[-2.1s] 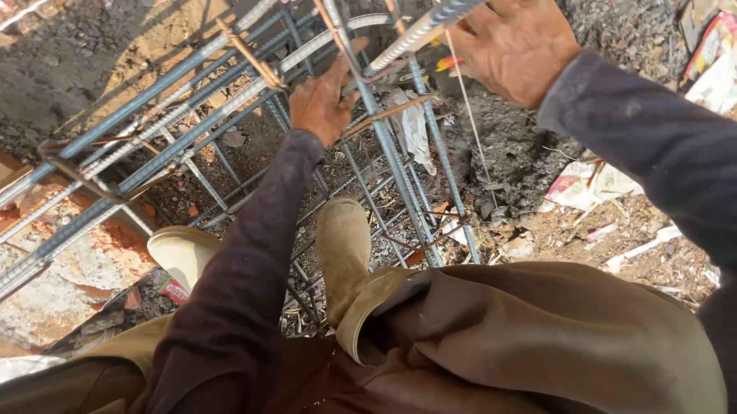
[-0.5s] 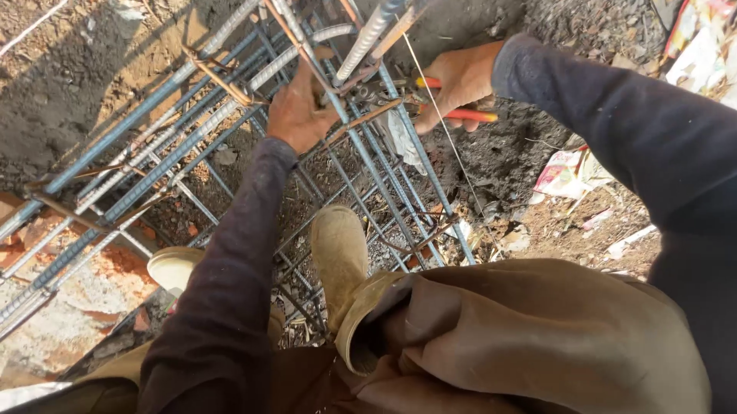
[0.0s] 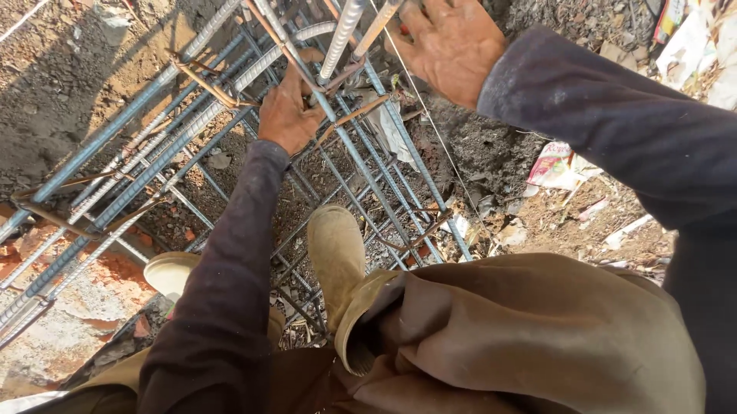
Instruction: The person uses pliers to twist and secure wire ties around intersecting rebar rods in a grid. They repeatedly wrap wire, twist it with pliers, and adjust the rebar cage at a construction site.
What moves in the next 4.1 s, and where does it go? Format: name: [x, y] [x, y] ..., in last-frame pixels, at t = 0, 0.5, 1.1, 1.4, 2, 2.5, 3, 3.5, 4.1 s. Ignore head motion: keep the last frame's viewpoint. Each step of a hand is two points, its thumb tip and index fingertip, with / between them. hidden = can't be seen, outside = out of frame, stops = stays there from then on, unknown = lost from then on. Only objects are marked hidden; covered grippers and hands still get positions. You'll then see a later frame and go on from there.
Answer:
pliers with red and yellow handles: [414, 93] [417, 93] [413, 64] [403, 63] [400, 68] [402, 85] [400, 63] [399, 73] [404, 73]
right hand: [432, 41]/[388, 10] [395, 76]/[424, 106] [425, 29]/[400, 13] [433, 32]/[389, 25] [401, 81]/[425, 62] [411, 126]/[405, 58] [402, 80]/[416, 56] [433, 85]/[409, 36] [414, 87]/[436, 69]

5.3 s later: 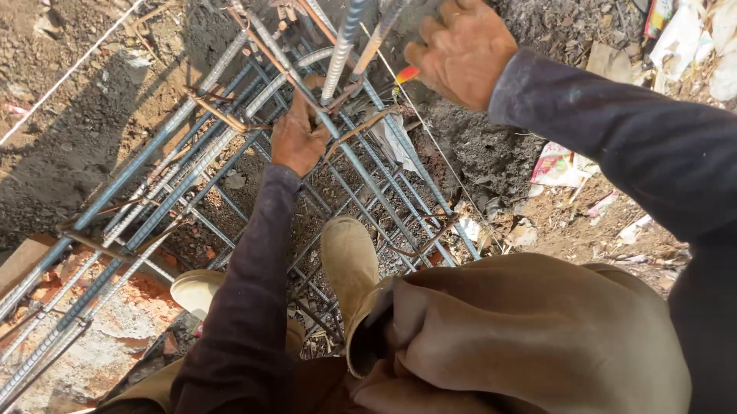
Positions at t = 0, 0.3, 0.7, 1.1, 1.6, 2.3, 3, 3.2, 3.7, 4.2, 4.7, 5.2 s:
pliers with red and yellow handles: [401, 78] [413, 95] [426, 63] [428, 99] [374, 64] [318, 28] outside outside [545, 188] [554, 175] [553, 193] [538, 204]
thin piece of tie wire: hidden hidden hidden hidden hidden hidden hidden hidden hidden [514, 136] [521, 129] [414, 130]
left hand: [322, 126]/[312, 86] [329, 127]/[322, 84] [323, 128]/[326, 111] [297, 119]/[295, 118] [397, 129]/[387, 128] [176, 46]/[206, 85] [423, 194]/[404, 160] [521, 202]/[463, 67] [482, 164]/[495, 106] [489, 135]/[494, 122] [502, 136]/[539, 112] [380, 115]/[347, 158]
right hand: [426, 72]/[430, 48] [420, 106]/[432, 100] [440, 60]/[451, 32] [459, 97]/[480, 82] [474, 57]/[484, 61] [334, 0]/[356, 10] [567, 1]/[559, 23] [652, 129]/[634, 133] [541, 217]/[533, 196] [587, 207]/[561, 227] [599, 206]/[559, 242] [621, 234]/[585, 254]

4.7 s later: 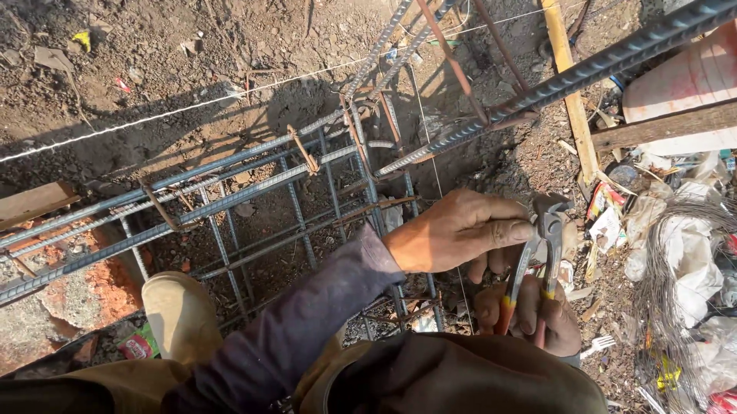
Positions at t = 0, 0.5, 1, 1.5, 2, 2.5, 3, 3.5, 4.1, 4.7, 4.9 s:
pliers with red and yellow handles: [531, 287] [523, 289] [571, 206] hidden hidden hidden [487, 162] [435, 196] [430, 188] [424, 179] [421, 178]
thin piece of tie wire: [532, 230] [479, 204] hidden hidden hidden hidden hidden hidden hidden hidden hidden
left hand: [523, 229]/[542, 225] [457, 187]/[427, 205] [326, 181]/[321, 187] [332, 189]/[335, 182] [347, 193]/[352, 175] [344, 193]/[357, 175] [345, 191]/[359, 169] stops
right hand: [561, 305]/[527, 327] [578, 322]/[548, 337] [552, 220]/[545, 210] [415, 154]/[413, 148] [430, 174]/[425, 159] [425, 167]/[426, 155] [439, 175]/[440, 152] [426, 203]/[453, 203] [425, 167]/[435, 167] [431, 184]/[438, 161] [430, 179]/[443, 172]

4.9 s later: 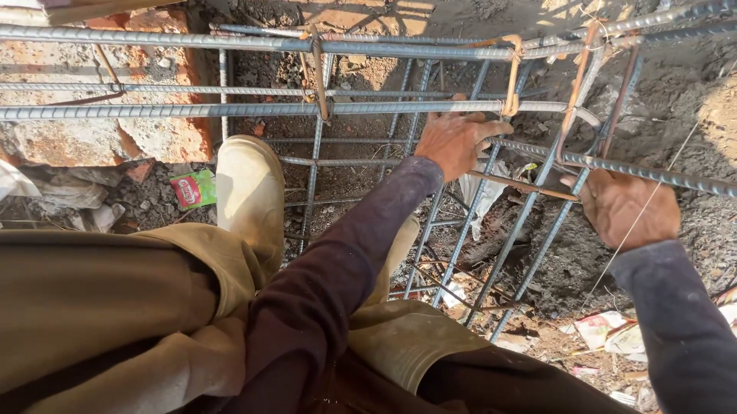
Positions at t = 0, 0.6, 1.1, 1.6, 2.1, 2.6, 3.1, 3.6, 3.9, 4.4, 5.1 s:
pliers with red and yellow handles: [572, 179] [580, 185] [586, 189] [592, 193] [581, 201] [593, 183] [587, 200] [581, 200] [587, 195] [583, 189] [681, 330]
left hand: [484, 148]/[510, 128] [479, 148]/[510, 130] [485, 147]/[515, 128] [485, 146]/[513, 133] [486, 155]/[517, 127] [487, 146]/[515, 134] [485, 153]/[513, 135] [491, 147]/[515, 129] [487, 145]/[506, 130] [491, 141]/[506, 124] [703, 336]/[687, 297]
right hand: [587, 188]/[603, 187] [586, 197]/[607, 170] [607, 185]/[619, 202] [586, 219]/[613, 209] [592, 186]/[597, 217] [625, 201]/[662, 177] [609, 212]/[632, 246] [593, 200]/[601, 209] [588, 219]/[601, 207] [616, 188]/[607, 199] outside/[696, 384]

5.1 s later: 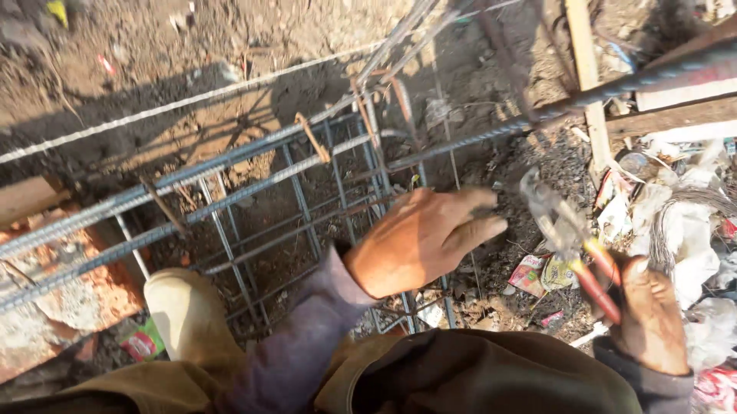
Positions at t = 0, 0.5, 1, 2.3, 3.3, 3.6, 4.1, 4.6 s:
pliers with red and yellow handles: [580, 251] [566, 247] [619, 294] [623, 205] stops
thin piece of tie wire: hidden [552, 173] [499, 119] [595, 226] hidden hidden hidden hidden
left hand: [495, 234]/[488, 214] [574, 190]/[565, 192] [520, 99]/[515, 114] [593, 248]/[599, 240] [392, 147]/[390, 154] [392, 146]/[383, 116] [397, 142]/[387, 115] [395, 149]/[395, 149]
right hand: [640, 260]/[596, 286] [672, 321]/[584, 259] [674, 322]/[637, 298] [609, 255]/[579, 238] [462, 120]/[449, 116] [438, 108]/[433, 110] [418, 115]/[415, 112] [414, 127]/[420, 120]

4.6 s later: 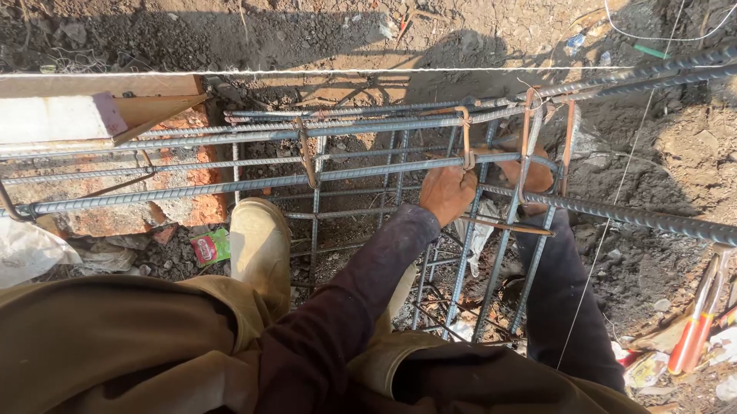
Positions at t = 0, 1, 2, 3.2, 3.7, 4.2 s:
pliers with red and yellow handles: [700, 313] [700, 313] [713, 335] [730, 275] [557, 225] [546, 207]
left hand: [470, 173]/[469, 171] [489, 156]/[475, 151] [491, 151]/[483, 145] stops
right hand: [494, 153]/[502, 146] [498, 155]/[508, 154] [732, 322]/outside [702, 256]/[723, 237] [540, 208]/[548, 219] [540, 204]/[555, 219]

